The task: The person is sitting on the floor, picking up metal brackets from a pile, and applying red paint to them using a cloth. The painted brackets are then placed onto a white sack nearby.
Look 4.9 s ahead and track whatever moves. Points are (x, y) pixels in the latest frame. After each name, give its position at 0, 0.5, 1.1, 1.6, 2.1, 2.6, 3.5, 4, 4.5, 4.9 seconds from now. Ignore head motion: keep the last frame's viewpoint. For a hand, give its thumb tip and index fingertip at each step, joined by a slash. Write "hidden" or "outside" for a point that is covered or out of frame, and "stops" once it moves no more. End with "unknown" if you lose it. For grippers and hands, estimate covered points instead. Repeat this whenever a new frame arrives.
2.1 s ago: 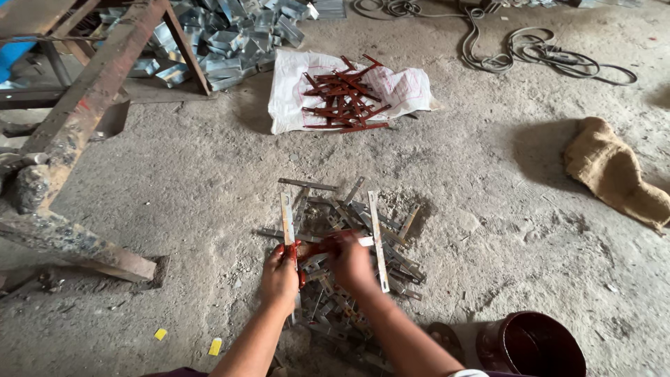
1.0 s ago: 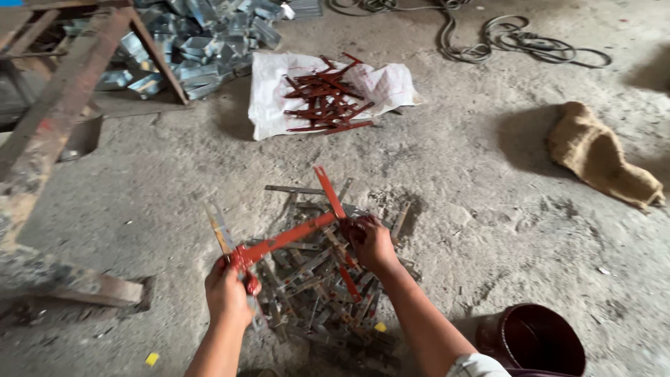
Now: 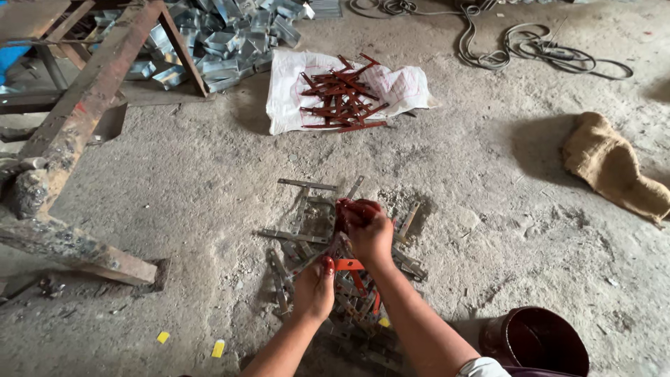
paint-soaked dark red cloth: (354, 214) (332, 263) (331, 270) (387, 267) (400, 252) (334, 275) (319, 273) (348, 292) (371, 234) (310, 263)
H-shaped metal bracket: (349, 265) (338, 251) (323, 236) (317, 236) (326, 266) (334, 281) (320, 255) (316, 234) (334, 245) (341, 243)
left hand: (326, 263)/(330, 267) (314, 247)/(316, 247) (293, 239)/(298, 238) (292, 246)/(294, 240) (323, 277)/(325, 265) (323, 291)/(328, 282) (303, 267)/(311, 250) (289, 249)/(292, 238) (296, 256)/(302, 243) (292, 253)/(296, 241)
right hand: (347, 220)/(347, 212) (326, 274)/(317, 264) (324, 288)/(318, 280) (381, 274)/(378, 268) (394, 251)/(394, 245) (333, 279)/(330, 269) (322, 280)/(317, 269) (347, 302)/(341, 296) (362, 239)/(353, 238) (329, 263)/(318, 256)

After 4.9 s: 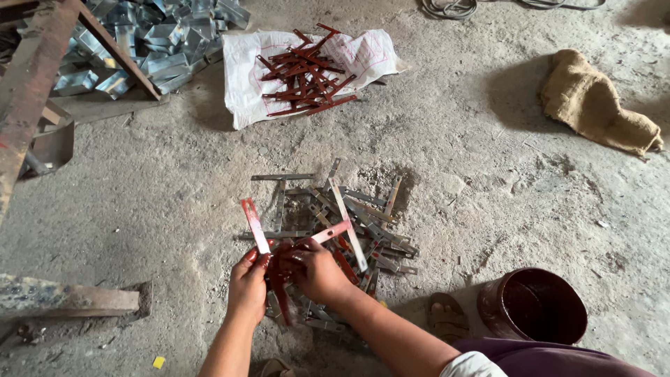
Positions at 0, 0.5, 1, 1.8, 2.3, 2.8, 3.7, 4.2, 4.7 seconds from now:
paint-soaked dark red cloth: (286, 264) (365, 226) (357, 225) (418, 220) (430, 212) (426, 225) (405, 235) (411, 239) (411, 237)
H-shaped metal bracket: (314, 239) (305, 250) (290, 238) (328, 287) (310, 17) hidden hidden hidden hidden
H-shaped metal bracket: hidden hidden hidden hidden hidden (318, 273) (318, 273) (318, 273) (326, 260)
left hand: (266, 255)/(270, 241) (251, 250)/(258, 242) (234, 251)/(241, 245) (289, 261)/(295, 260) (338, 137)/(342, 123) (292, 277)/(290, 278) (299, 293)/(279, 291) (294, 300)/(279, 301) (291, 267)/(297, 269)
right hand: (306, 260)/(293, 255) (356, 232)/(353, 220) (355, 226)/(346, 221) (414, 219)/(411, 213) (426, 208)/(424, 202) (420, 220)/(414, 214) (401, 233)/(396, 228) (406, 236)/(402, 232) (407, 234)/(403, 229)

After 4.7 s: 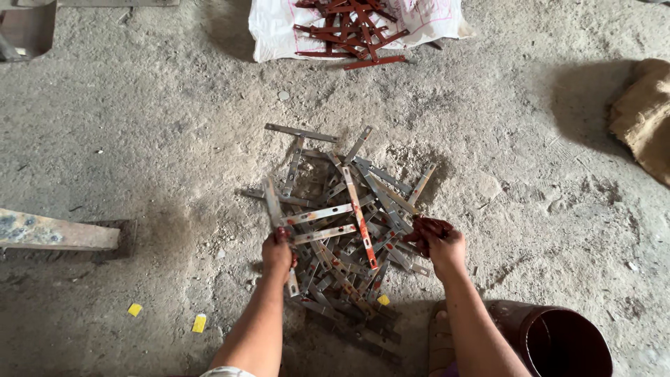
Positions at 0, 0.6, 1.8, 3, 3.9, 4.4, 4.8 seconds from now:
paint-soaked dark red cloth: (427, 232) (442, 228) (418, 248) (365, 213) (397, 256) (338, 255) (360, 255)
H-shaped metal bracket: (319, 214) (338, 204) (341, 261) (327, 259) (335, 252) stops
H-shaped metal bracket: (325, 234) (344, 219) (344, 255) (336, 264) stops
left hand: (284, 232)/(290, 234) (329, 240)/(303, 233) (300, 281)/(290, 273) (329, 305)/(338, 260) (294, 264)/(284, 254) (302, 281)/(296, 253) (305, 275)/(302, 251)
right hand: (424, 228)/(420, 221) (439, 226)/(434, 217) (416, 247)/(412, 240) (360, 220)/(359, 211) (387, 255)/(395, 252) (340, 259)/(336, 254) (352, 259)/(350, 250)

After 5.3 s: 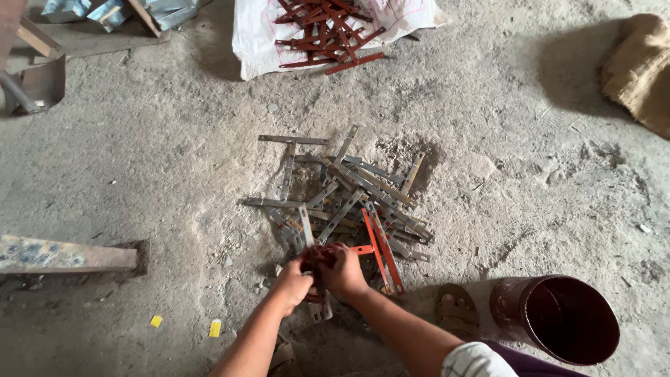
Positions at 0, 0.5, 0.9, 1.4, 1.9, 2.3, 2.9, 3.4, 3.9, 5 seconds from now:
paint-soaked dark red cloth: (321, 258) (317, 212) (313, 265) (351, 322) (441, 208) (388, 236) (327, 271) (356, 246) (317, 223) (333, 261)
H-shaped metal bracket: (348, 252) (344, 256) (344, 257) (338, 251) (346, 238) (339, 247) (339, 249) (342, 251) (342, 271) (348, 269)
left hand: (312, 277)/(317, 253) (324, 286)/(319, 255) (302, 262)/(314, 261) (306, 254)/(310, 250) (325, 248)/(337, 236) (303, 245)/(304, 237) (311, 250)/(320, 249) (314, 260)/(320, 251) (322, 291)/(321, 267) (302, 274)/(309, 274)
right hand: (324, 264)/(324, 253) (322, 215)/(316, 206) (312, 270)/(306, 260) (352, 325)/(343, 320) (436, 210)/(433, 202) (387, 238)/(381, 230) (325, 283)/(323, 271) (347, 257)/(346, 248) (310, 225)/(308, 219) (334, 266)/(328, 257)

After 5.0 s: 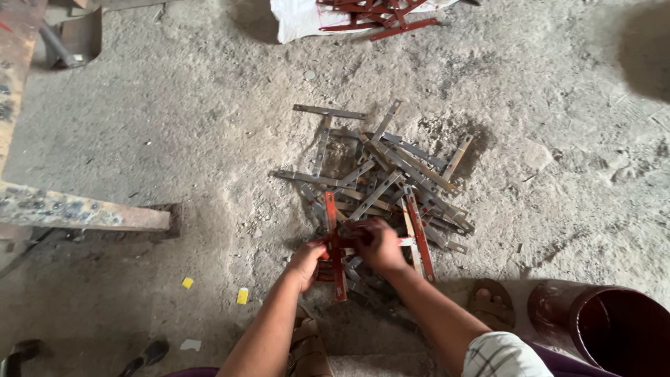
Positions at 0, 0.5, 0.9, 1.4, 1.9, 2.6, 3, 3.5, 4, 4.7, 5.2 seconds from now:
paint-soaked dark red cloth: (359, 235) (352, 248) (417, 239) (403, 202) (410, 253) (421, 259) (436, 265) (487, 221) outside outside (624, 171)
H-shaped metal bracket: (373, 243) (367, 244) (369, 247) (368, 251) (366, 251) (368, 245) (371, 243) (378, 240) (391, 267) outside outside
left hand: (325, 245)/(332, 245) (329, 250)/(324, 244) (327, 248)/(316, 238) (365, 283)/(369, 241) (361, 283)/(368, 239) (369, 276)/(371, 235) (368, 270)/(374, 233) (371, 241)/(370, 236) (387, 284)/(386, 265) (342, 62)/(330, 30) (292, 166)/(319, 161)
right hand: (359, 240)/(354, 230) (356, 258)/(350, 242) (409, 240)/(411, 230) (397, 201)/(395, 197) (407, 257)/(405, 248) (415, 262)/(410, 252) (431, 273)/(426, 265) (476, 220)/(474, 215) (669, 242)/(662, 222) outside (619, 188)/(619, 162)

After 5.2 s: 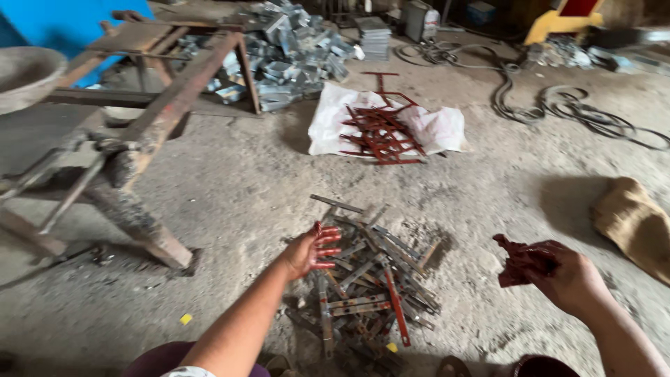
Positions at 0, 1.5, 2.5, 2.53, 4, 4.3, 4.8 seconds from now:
paint-soaked dark red cloth: (523, 262) (514, 272) (401, 317) (399, 316) (412, 297) (375, 289) (400, 303)
left hand: (320, 226)/(335, 231) (335, 318)/(327, 308) (341, 328)/(353, 300) (341, 327)/(352, 300) (333, 318)/(323, 310) (338, 315)/(331, 296) (337, 312)/(335, 295)
right hand: (522, 272)/(520, 257) (513, 283)/(516, 267) (397, 316)/(396, 312) (397, 314)/(394, 310) (407, 296)/(413, 294) (367, 287)/(367, 286) (395, 302)/(391, 299)

